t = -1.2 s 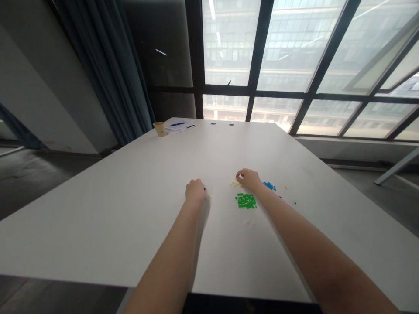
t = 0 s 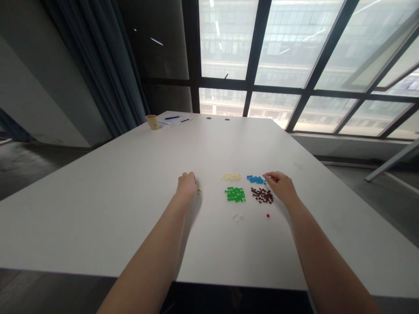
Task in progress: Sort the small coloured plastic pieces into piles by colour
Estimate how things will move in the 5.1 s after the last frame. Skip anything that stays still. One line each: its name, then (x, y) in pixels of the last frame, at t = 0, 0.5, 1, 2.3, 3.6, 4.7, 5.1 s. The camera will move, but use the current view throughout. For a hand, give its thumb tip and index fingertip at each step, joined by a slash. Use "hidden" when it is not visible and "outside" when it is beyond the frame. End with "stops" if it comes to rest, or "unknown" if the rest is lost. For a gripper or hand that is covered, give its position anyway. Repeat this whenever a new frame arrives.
dark brown plastic piece: hidden (220, 182) (238, 186) (275, 198) hidden hidden hidden
dark brown plastic piece: hidden hidden hidden hidden (238, 187) (275, 200) (275, 200)
left hand: (191, 183)/(194, 180) (220, 184)/(217, 178) (238, 189)/(232, 181) (194, 183)/(196, 183) (236, 187)/(234, 180) (198, 193)/(194, 183) (195, 191)/(198, 184)
right hand: (266, 176)/(264, 178) (258, 179)/(255, 181) (241, 190)/(238, 185) (277, 200)/(276, 199) (242, 189)/(239, 184) (278, 203)/(277, 202) (278, 201)/(276, 201)

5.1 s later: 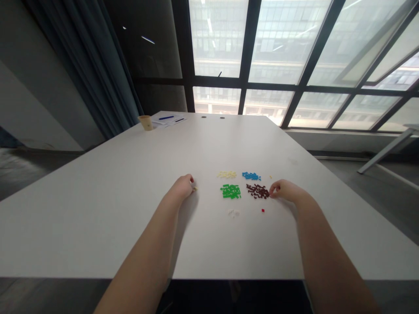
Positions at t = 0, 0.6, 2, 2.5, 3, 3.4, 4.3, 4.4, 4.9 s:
dark brown plastic piece: hidden (202, 177) (256, 195) (250, 195) hidden hidden hidden hidden hidden
left hand: (191, 190)/(194, 183) (202, 178)/(204, 171) (201, 182)/(200, 179) (195, 181)/(195, 179) (192, 186)/(194, 181) (192, 182)/(196, 177) (231, 187)/(233, 182) (231, 186)/(233, 184) (226, 183)/(227, 181)
right hand: (273, 196)/(271, 196) (265, 178)/(266, 180) (258, 195)/(258, 194) (252, 198)/(256, 197) (255, 182)/(258, 186) (257, 175)/(261, 182) (236, 186)/(234, 187) (236, 186)/(234, 186) (242, 183)/(240, 184)

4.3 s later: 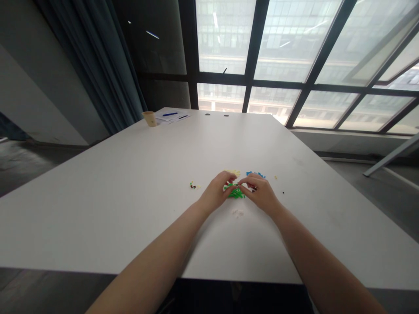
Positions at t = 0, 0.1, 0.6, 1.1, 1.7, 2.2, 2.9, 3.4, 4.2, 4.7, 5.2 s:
dark brown plastic piece: (236, 185) (238, 184) (242, 182) (266, 201) (264, 200) hidden hidden hidden hidden hidden hidden
small white plastic piece: hidden hidden hidden hidden hidden hidden (231, 182) (236, 184) (246, 209) (245, 209) hidden
left hand: (236, 186)/(238, 182) (235, 185)/(237, 184) (230, 182)/(231, 180) (190, 181)/(193, 180) (192, 183)/(195, 181) (193, 181)/(196, 177) (230, 183)/(232, 179) (235, 186)/(237, 179) (244, 207)/(247, 208) (246, 205)/(248, 207) (236, 181)/(234, 180)
right hand: (241, 186)/(238, 186) (241, 185)/(239, 186) (246, 182)/(244, 183) (269, 202)/(267, 203) (266, 200)/(268, 200) (264, 183)/(267, 185) (248, 183)/(247, 184) (240, 187)/(238, 186) (247, 188)/(245, 189) stops

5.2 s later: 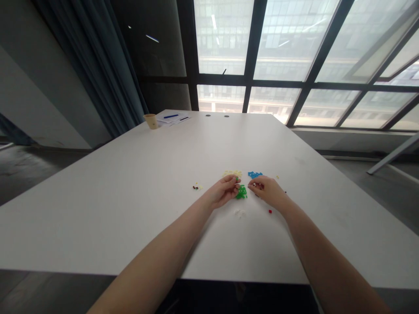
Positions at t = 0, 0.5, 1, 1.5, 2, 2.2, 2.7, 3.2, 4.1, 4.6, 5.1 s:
small green plastic piece: (238, 183) (223, 176) (228, 186) hidden hidden hidden hidden hidden hidden hidden hidden
pale yellow plastic piece: hidden hidden hidden hidden hidden (210, 174) (237, 184) (239, 186) (240, 170) (234, 168) hidden
left hand: (238, 181)/(236, 180) (223, 175)/(223, 175) (224, 185)/(229, 186) (192, 187)/(196, 184) (200, 185)/(200, 185) (211, 176)/(212, 177) (238, 188)/(237, 184) (238, 188)/(239, 187) (194, 183)/(192, 181) (193, 186)/(195, 185) (195, 188)/(197, 189)
right hand: (250, 186)/(249, 189) (251, 185)/(250, 188) (251, 185)/(250, 188) (254, 184)/(252, 188) (258, 179)/(257, 182) (261, 175)/(260, 178) (265, 173)/(261, 171) (244, 188)/(241, 187) (242, 170)/(240, 171) (237, 167)/(235, 168) (254, 171)/(252, 171)

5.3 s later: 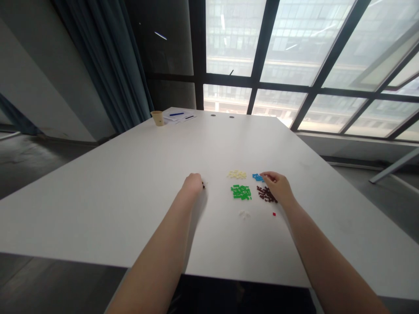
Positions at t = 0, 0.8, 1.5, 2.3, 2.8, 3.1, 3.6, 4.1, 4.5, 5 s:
dark brown plastic piece: hidden (218, 175) (241, 183) (264, 187) (265, 186) (263, 187) hidden hidden hidden hidden
pale yellow plastic piece: hidden hidden hidden hidden hidden hidden hidden hidden (217, 176) (240, 182)
left hand: (200, 186)/(201, 188) (217, 176)/(217, 175) (242, 187)/(241, 185) (227, 172)/(225, 173) (228, 174)/(227, 174) (227, 173)/(226, 174) (203, 181)/(204, 181) (203, 187)/(203, 185) (217, 181)/(218, 177) (241, 184)/(240, 179)
right hand: (263, 176)/(260, 177) (268, 175)/(264, 175) (256, 182)/(252, 178) (268, 187)/(264, 185) (268, 186)/(262, 184) (267, 187)/(261, 186) (273, 186)/(264, 186) (272, 189)/(262, 187) (273, 184)/(263, 183) (262, 182)/(252, 180)

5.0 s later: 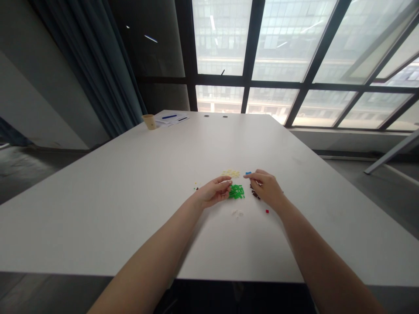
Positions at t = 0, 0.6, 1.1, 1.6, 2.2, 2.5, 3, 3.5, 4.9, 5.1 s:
pale yellow plastic piece: (230, 181) (233, 183) (239, 179) (237, 170) (235, 171) hidden hidden hidden hidden hidden
tiny plastic piece: hidden hidden hidden hidden hidden hidden hidden (213, 175) (235, 184) (233, 188)
left hand: (232, 183)/(231, 178) (233, 185)/(234, 181) (216, 180)/(218, 176) (198, 183)/(203, 184) (199, 184)/(203, 182) (198, 181)/(204, 180) (199, 181)/(204, 180) (213, 178)/(213, 173) (232, 191)/(234, 179) (232, 191)/(235, 179)
right hand: (253, 179)/(244, 178) (240, 186)/(235, 185) (242, 179)/(239, 181) (239, 169)/(237, 169) (242, 170)/(236, 171) (242, 171)/(237, 170) (242, 171)/(237, 171) (244, 171)/(237, 169) (243, 185)/(237, 182) (237, 191)/(232, 188)

